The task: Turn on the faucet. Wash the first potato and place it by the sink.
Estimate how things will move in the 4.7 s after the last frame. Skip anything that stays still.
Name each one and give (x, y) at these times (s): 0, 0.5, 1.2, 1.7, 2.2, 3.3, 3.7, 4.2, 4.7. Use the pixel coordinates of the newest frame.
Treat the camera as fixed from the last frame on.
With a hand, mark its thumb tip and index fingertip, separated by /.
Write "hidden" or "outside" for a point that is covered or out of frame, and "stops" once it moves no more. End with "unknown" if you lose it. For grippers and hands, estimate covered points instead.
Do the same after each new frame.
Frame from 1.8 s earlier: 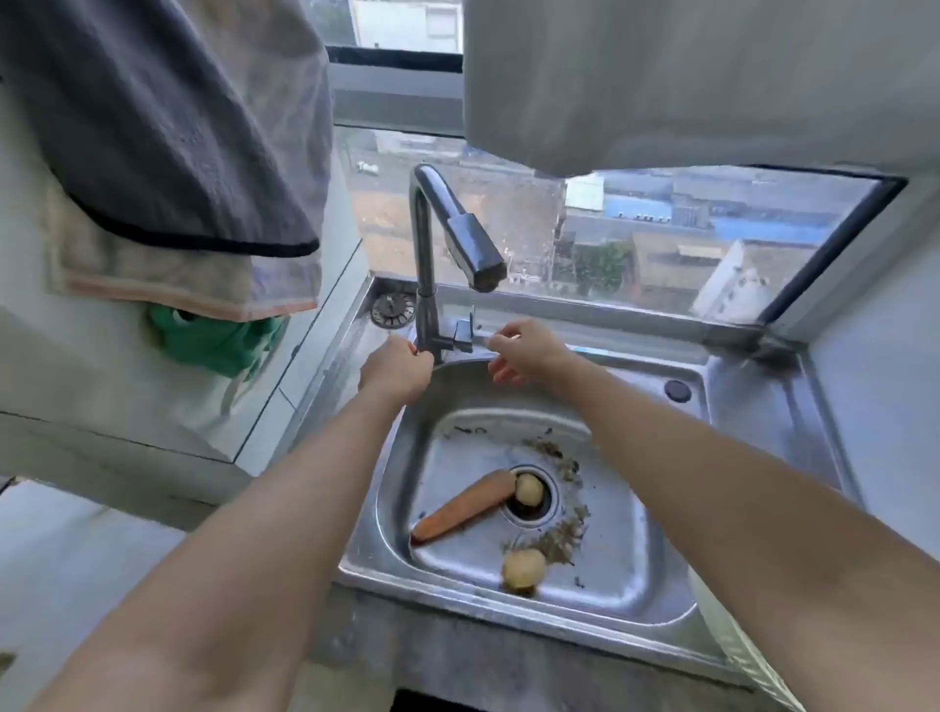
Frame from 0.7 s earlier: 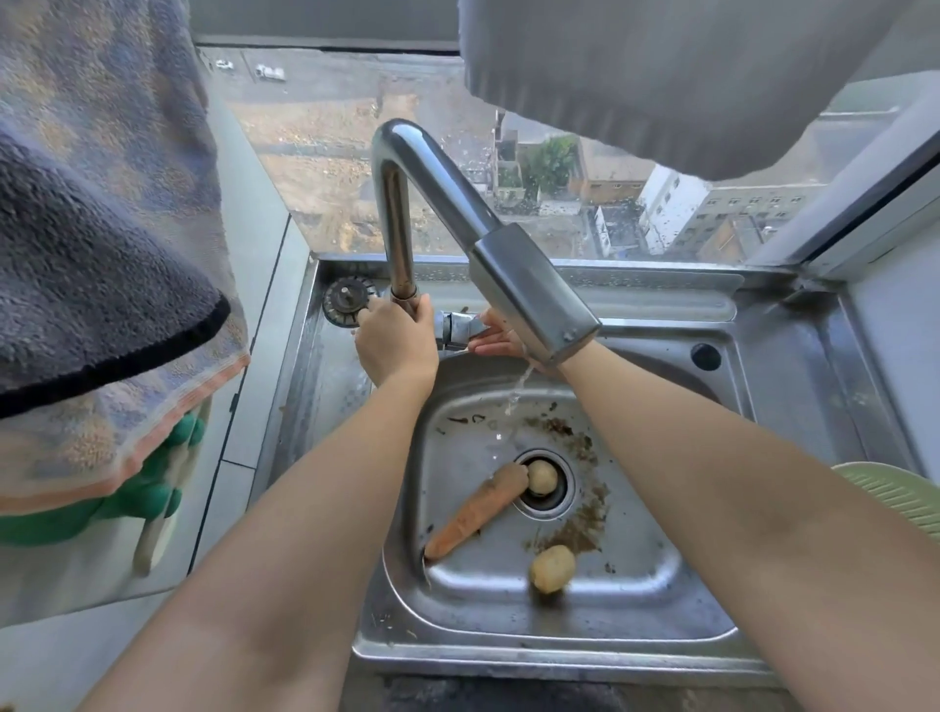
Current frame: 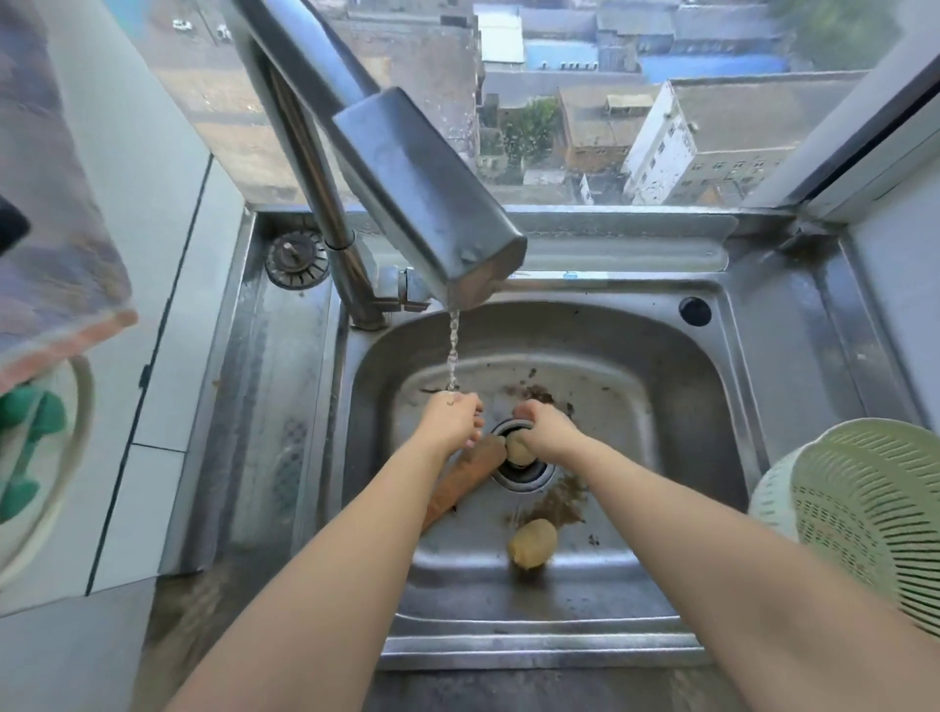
round yellow potato: (520, 448) (524, 431) (439, 410) (436, 401) (455, 392) (438, 379) (447, 386) (431, 382) (448, 398)
left hand: (471, 405)/(482, 413) (453, 413)/(468, 421) (401, 383)/(434, 417) (398, 368)/(430, 396) (426, 355)/(439, 388) (395, 352)/(439, 386) (407, 343)/(436, 383) (385, 367)/(432, 402) (414, 347)/(439, 388)
right hand: (517, 427)/(518, 413) (517, 436)/(527, 410) (433, 371)/(430, 404) (429, 368)/(435, 394) (456, 342)/(446, 386) (419, 371)/(445, 388) (447, 345)/(449, 384) (423, 380)/(438, 383) (452, 365)/(453, 392)

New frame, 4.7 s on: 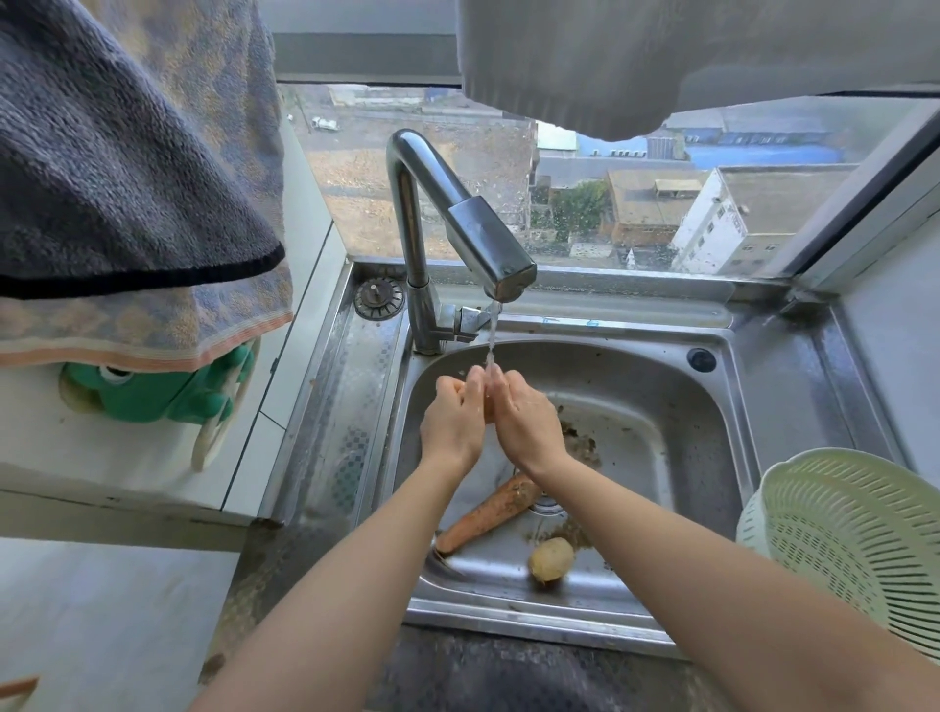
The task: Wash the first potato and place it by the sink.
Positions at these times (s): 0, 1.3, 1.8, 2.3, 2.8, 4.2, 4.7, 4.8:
round yellow potato: (486, 399) (488, 397) (483, 394) (468, 393) (488, 383) (491, 397) (494, 398) (491, 386)
left hand: (464, 359)/(479, 397) (471, 362)/(483, 401) (441, 368)/(472, 397) (436, 387)/(466, 414) (447, 373)/(486, 415) (472, 354)/(500, 372) (483, 345)/(503, 360) (509, 364)/(510, 368)
right hand: (491, 368)/(490, 398) (497, 354)/(481, 396) (498, 356)/(484, 396) (469, 371)/(463, 377) (470, 377)/(474, 371) (515, 354)/(480, 416) (516, 353)/(478, 396) (525, 357)/(490, 407)

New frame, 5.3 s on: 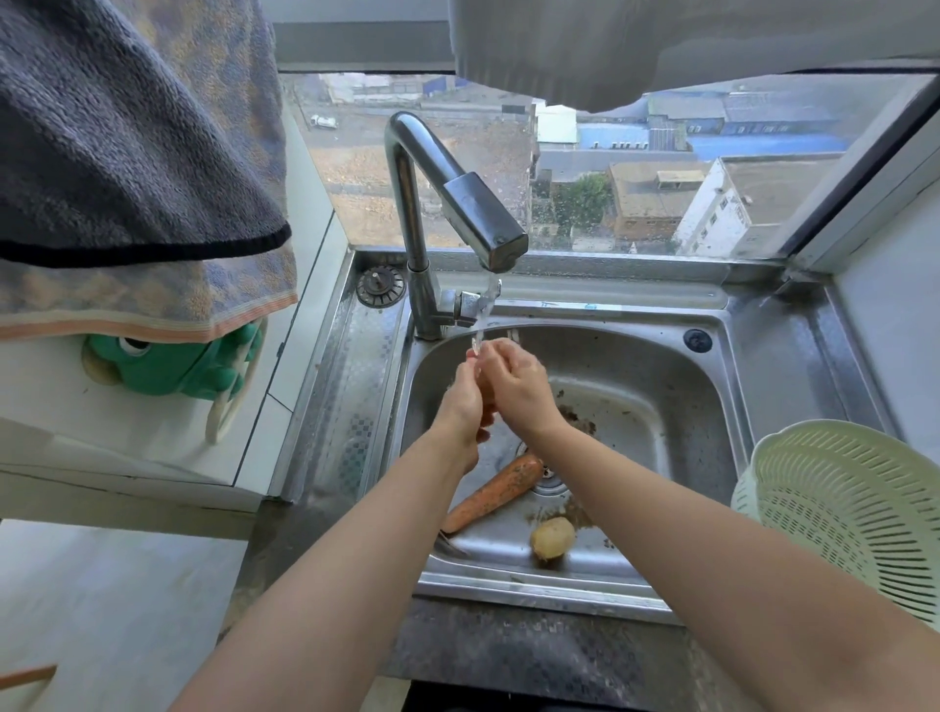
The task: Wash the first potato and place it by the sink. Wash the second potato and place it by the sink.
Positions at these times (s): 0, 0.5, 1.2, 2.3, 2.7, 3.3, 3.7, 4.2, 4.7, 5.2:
round yellow potato: (483, 376) (484, 369) (495, 376) (473, 378) (498, 379) (367, 446) (357, 445) (345, 444) stops
oval yellow potato: (552, 537) (552, 537) (552, 537) (552, 537) (552, 537) (552, 537) (552, 537) (541, 540) (501, 414) (488, 392)
left hand: (471, 359)/(508, 383) (463, 347)/(494, 383) (473, 343)/(500, 397) (453, 344)/(482, 359) (472, 347)/(493, 347) (392, 451)/(360, 435) (383, 450)/(365, 419) (477, 453)/(484, 462) (485, 396)/(493, 401) (476, 363)/(486, 383)
right hand: (482, 344)/(467, 359) (487, 331)/(461, 351) (508, 335)/(482, 338) (479, 342)/(465, 389) (492, 352)/(480, 370) (464, 428)/(448, 434) (490, 463)/(491, 477) (543, 542)/(540, 532) (501, 388)/(485, 418) (487, 357)/(482, 393)

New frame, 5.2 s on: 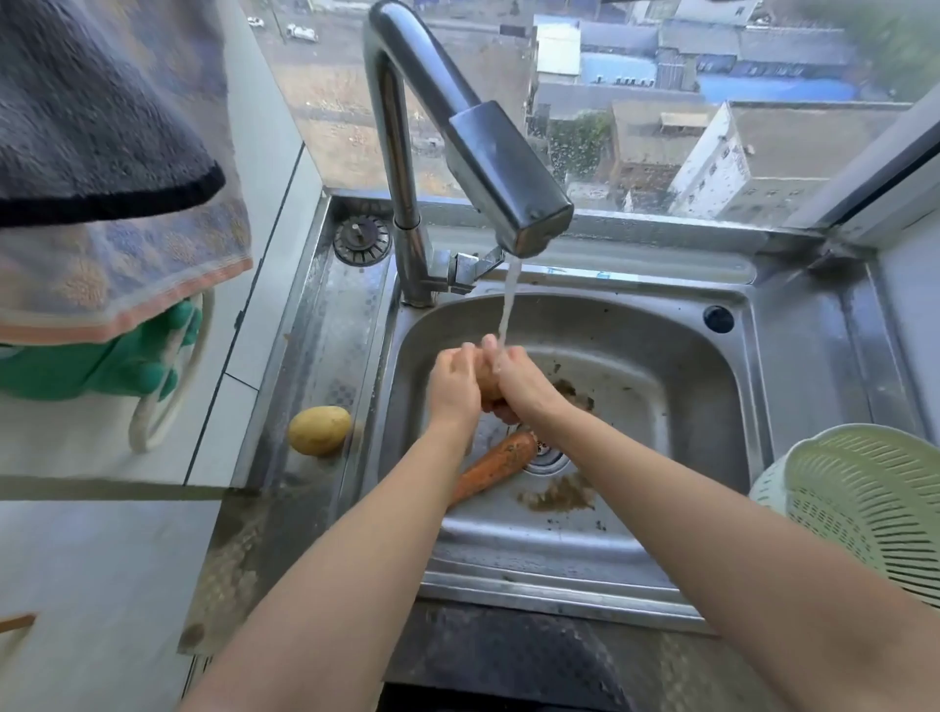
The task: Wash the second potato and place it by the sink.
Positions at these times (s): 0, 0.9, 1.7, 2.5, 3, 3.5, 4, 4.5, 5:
oval yellow potato: (486, 376) (495, 379) (481, 368) (503, 367) (490, 357) (475, 360) (501, 377) (492, 360) (482, 358)
left hand: (472, 341)/(483, 362) (482, 344)/(494, 345) (476, 345)/(487, 334) (504, 339)/(505, 349) (469, 330)/(482, 344) (440, 336)/(471, 351) (483, 345)/(512, 345) (490, 326)/(493, 340) (450, 332)/(494, 352)
right hand: (485, 335)/(478, 374) (484, 339)/(464, 362) (496, 328)/(474, 367) (527, 320)/(501, 363) (498, 319)/(481, 361) (483, 339)/(476, 343) (514, 340)/(506, 394) (513, 315)/(481, 371) (467, 360)/(470, 388)

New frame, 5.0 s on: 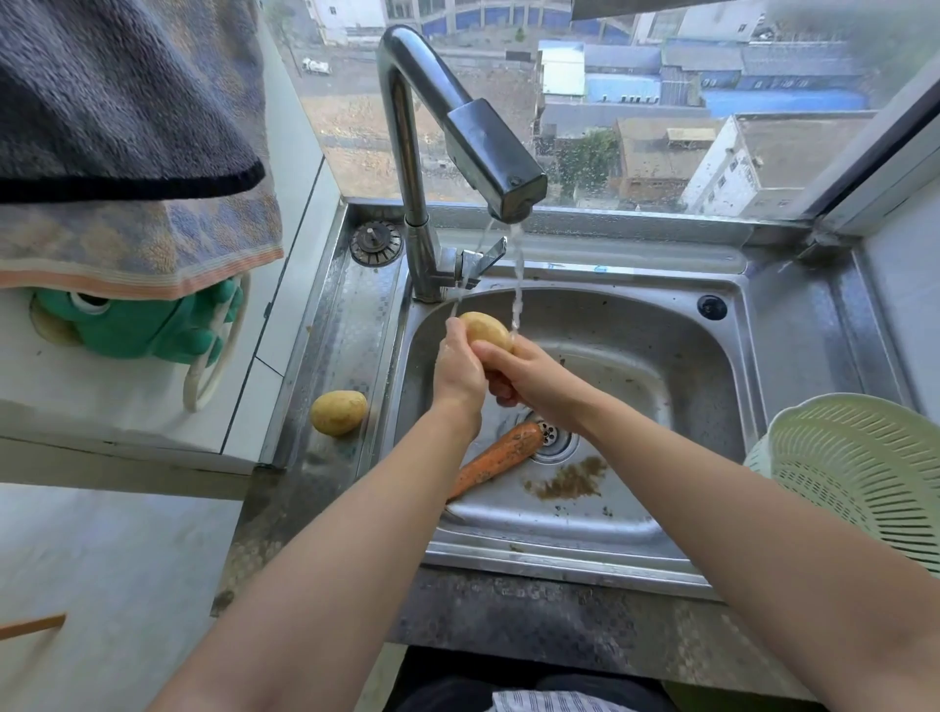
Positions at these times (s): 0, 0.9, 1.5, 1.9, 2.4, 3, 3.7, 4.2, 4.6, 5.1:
oval yellow potato: (485, 336) (490, 340) (477, 335) (495, 350) (507, 356) (515, 349) (501, 350) (487, 348) (496, 353) (502, 353)
left hand: (456, 317)/(498, 336) (500, 327)/(487, 330) (468, 307)/(486, 332) (482, 326)/(501, 343) (504, 314)/(514, 317) (503, 327)/(520, 320) (479, 312)/(501, 333) (457, 323)/(482, 324) (477, 317)/(489, 345) (471, 326)/(507, 348)
right hand: (472, 340)/(475, 366) (512, 322)/(479, 368) (486, 341)/(460, 364) (502, 313)/(481, 351) (527, 316)/(503, 361) (533, 320)/(510, 364) (522, 317)/(491, 373) (507, 317)/(484, 347) (514, 320)/(488, 334) (522, 317)/(498, 334)

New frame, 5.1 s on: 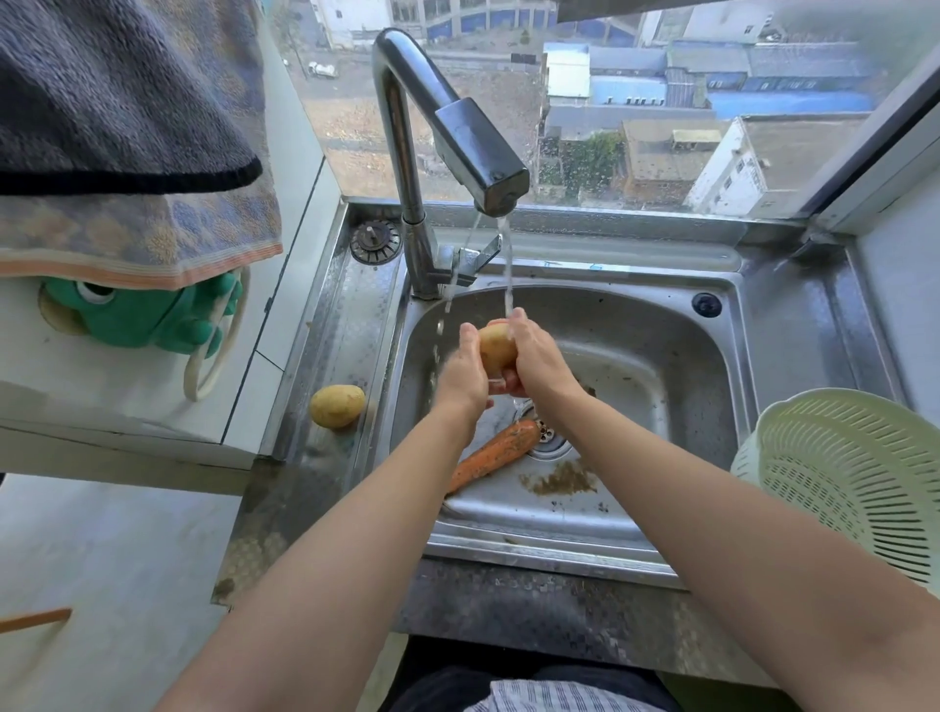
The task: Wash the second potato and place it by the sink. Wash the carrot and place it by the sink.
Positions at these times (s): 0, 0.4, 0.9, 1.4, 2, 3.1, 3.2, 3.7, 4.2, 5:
oval yellow potato: (496, 348) (499, 344) (493, 340) (515, 351) (500, 352) (493, 358) (501, 355) (487, 356) (351, 445) (330, 472)
left hand: (466, 321)/(502, 343) (465, 322)/(500, 350) (462, 310)/(492, 337) (489, 327)/(522, 333) (487, 320)/(512, 325) (465, 324)/(503, 367) (506, 316)/(525, 364) (496, 340)/(486, 357) (368, 451)/(323, 446) (488, 411)/(490, 417)
right hand: (515, 312)/(493, 330) (489, 334)/(494, 323) (516, 313)/(493, 324) (544, 325)/(511, 355) (525, 327)/(503, 355) (496, 315)/(491, 340) (522, 309)/(504, 346) (511, 316)/(489, 314) (443, 396)/(422, 397) (509, 441)/(500, 420)

